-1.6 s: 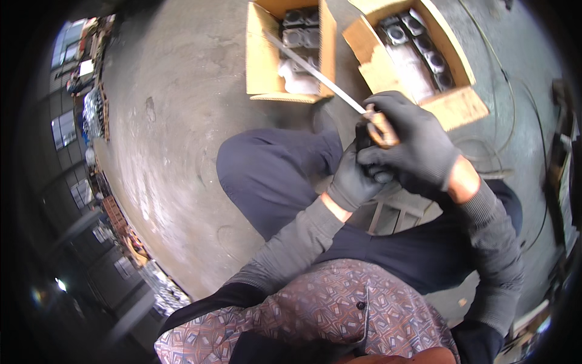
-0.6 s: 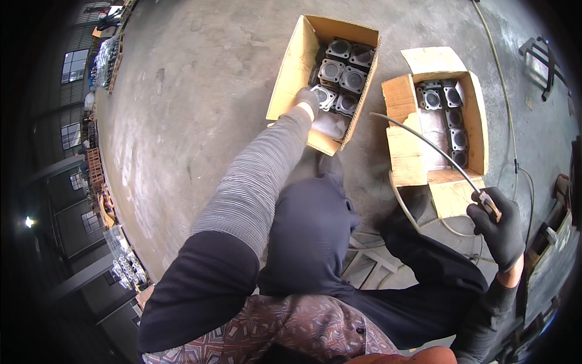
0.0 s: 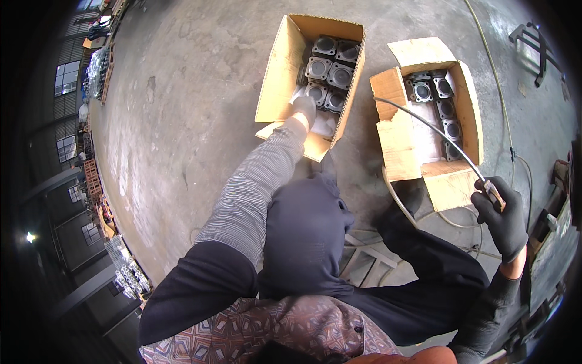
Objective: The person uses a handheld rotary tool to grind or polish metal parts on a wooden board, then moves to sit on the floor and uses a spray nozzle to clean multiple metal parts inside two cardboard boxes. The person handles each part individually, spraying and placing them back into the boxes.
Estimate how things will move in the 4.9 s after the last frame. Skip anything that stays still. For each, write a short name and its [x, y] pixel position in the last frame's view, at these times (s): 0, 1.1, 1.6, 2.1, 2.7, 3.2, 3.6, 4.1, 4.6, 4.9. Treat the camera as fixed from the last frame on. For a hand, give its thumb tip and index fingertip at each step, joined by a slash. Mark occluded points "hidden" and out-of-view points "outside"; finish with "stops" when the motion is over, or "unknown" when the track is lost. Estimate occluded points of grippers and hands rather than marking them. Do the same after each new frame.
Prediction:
air blow gun with long nozzle: [486, 186] [485, 181] [486, 183] [489, 195] [504, 194] [535, 189] [534, 195] [527, 200] [506, 317] [473, 325]
square metal flange part: [315, 94] [315, 95] [305, 93] [315, 203] [357, 188] hidden hidden hidden hidden hidden
square metal flange part: [452, 130] [452, 130] [452, 130] [452, 130] [452, 130] [452, 130] [446, 128] [445, 137] [407, 195] [391, 229]
left hand: [312, 95]/[311, 94] [313, 97]/[303, 94] [302, 90]/[297, 92] [302, 180]/[303, 131] [356, 181]/[354, 175] [439, 131]/[439, 124] [449, 131]/[439, 111] [446, 134]/[441, 126] [398, 172]/[405, 165] [378, 196]/[395, 190]
right hand: [476, 197]/[479, 191] [474, 193]/[476, 187] [475, 194]/[477, 189] [478, 208]/[478, 201] [491, 209]/[492, 192] [524, 196]/[522, 187] [520, 201]/[524, 192] [515, 210]/[515, 206] [484, 321]/[492, 316] [466, 333]/[475, 328]

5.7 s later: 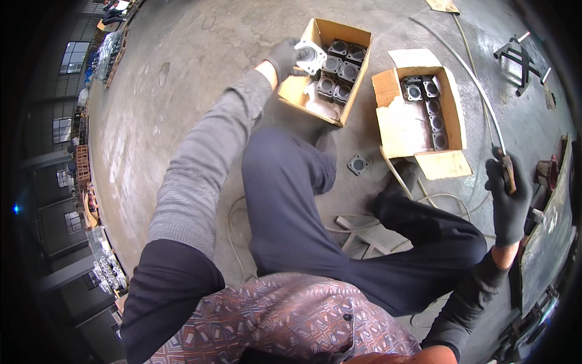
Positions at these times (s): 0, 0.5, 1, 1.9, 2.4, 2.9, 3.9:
air blow gun with long nozzle: [505, 160] [485, 149] [505, 162] [495, 183] [496, 180] [495, 178] [497, 192]
square metal flange part: [309, 57] [326, 86] stops
square metal flange part: [434, 106] [434, 106] [434, 106] [423, 109] [424, 108] [422, 110] [408, 115]
left hand: [312, 50]/[308, 46] [314, 86]/[314, 78] [309, 76]/[309, 76] [416, 114]/[413, 113] [424, 111]/[420, 108] [426, 106]/[422, 110] [406, 107]/[409, 103]
right hand: [491, 169]/[496, 155] [473, 153]/[476, 143] [492, 165]/[495, 158] [487, 186]/[490, 187] [488, 182]/[491, 185] [486, 181]/[490, 181] [488, 200]/[489, 196]

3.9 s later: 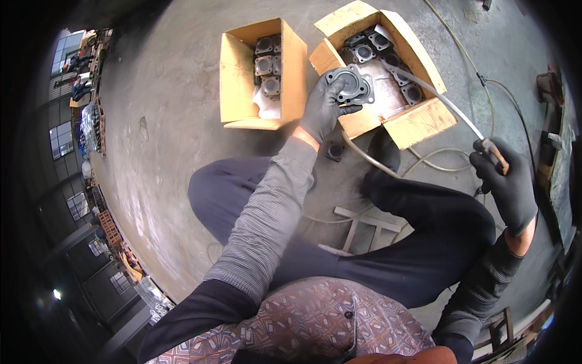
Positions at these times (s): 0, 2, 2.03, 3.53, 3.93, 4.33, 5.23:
air blow gun with long nozzle: [487, 145] [467, 94] [458, 90] [458, 101] [461, 100] [488, 110] [488, 115]
square metal flange part: [350, 86] [212, 88] [223, 87] [288, 87] [288, 87] hidden hidden
left hand: [343, 79]/[347, 72] [212, 82]/[218, 74] [225, 83]/[228, 75] [287, 103]/[263, 88] [282, 89]/[273, 84] [358, 58]/[356, 52] [406, 77]/[399, 74]
right hand: [477, 160]/[478, 152] [451, 110]/[455, 96] [445, 108]/[449, 96] [444, 113]/[446, 103] [447, 116]/[450, 105] [477, 118]/[484, 119] [477, 125]/[482, 126]

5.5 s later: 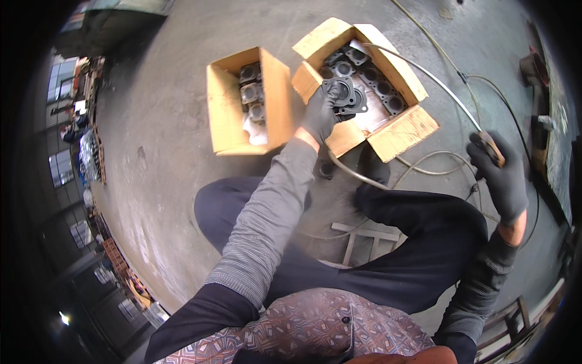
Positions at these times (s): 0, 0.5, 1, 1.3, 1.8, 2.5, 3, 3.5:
air blow gun with long nozzle: [485, 137] [493, 216] [466, 232] [476, 237] [470, 208] [423, 139] [433, 169] [448, 137]
square metal flange part: [345, 96] [323, 147] [313, 153] [307, 154] [313, 160] [308, 165] [287, 143] [249, 134]
left hand: [338, 85]/[347, 82] [312, 135]/[321, 130] [300, 145]/[310, 139] [293, 146]/[303, 136] [308, 153]/[310, 149] [312, 157]/[310, 155] [273, 144]/[283, 133] [245, 132]/[244, 120]
right hand: [471, 152]/[474, 147] [478, 230]/[483, 218] [467, 245]/[471, 234] [467, 253]/[470, 241] [456, 224]/[462, 214] [413, 159]/[420, 147] [428, 185]/[434, 180] [436, 150]/[440, 146]

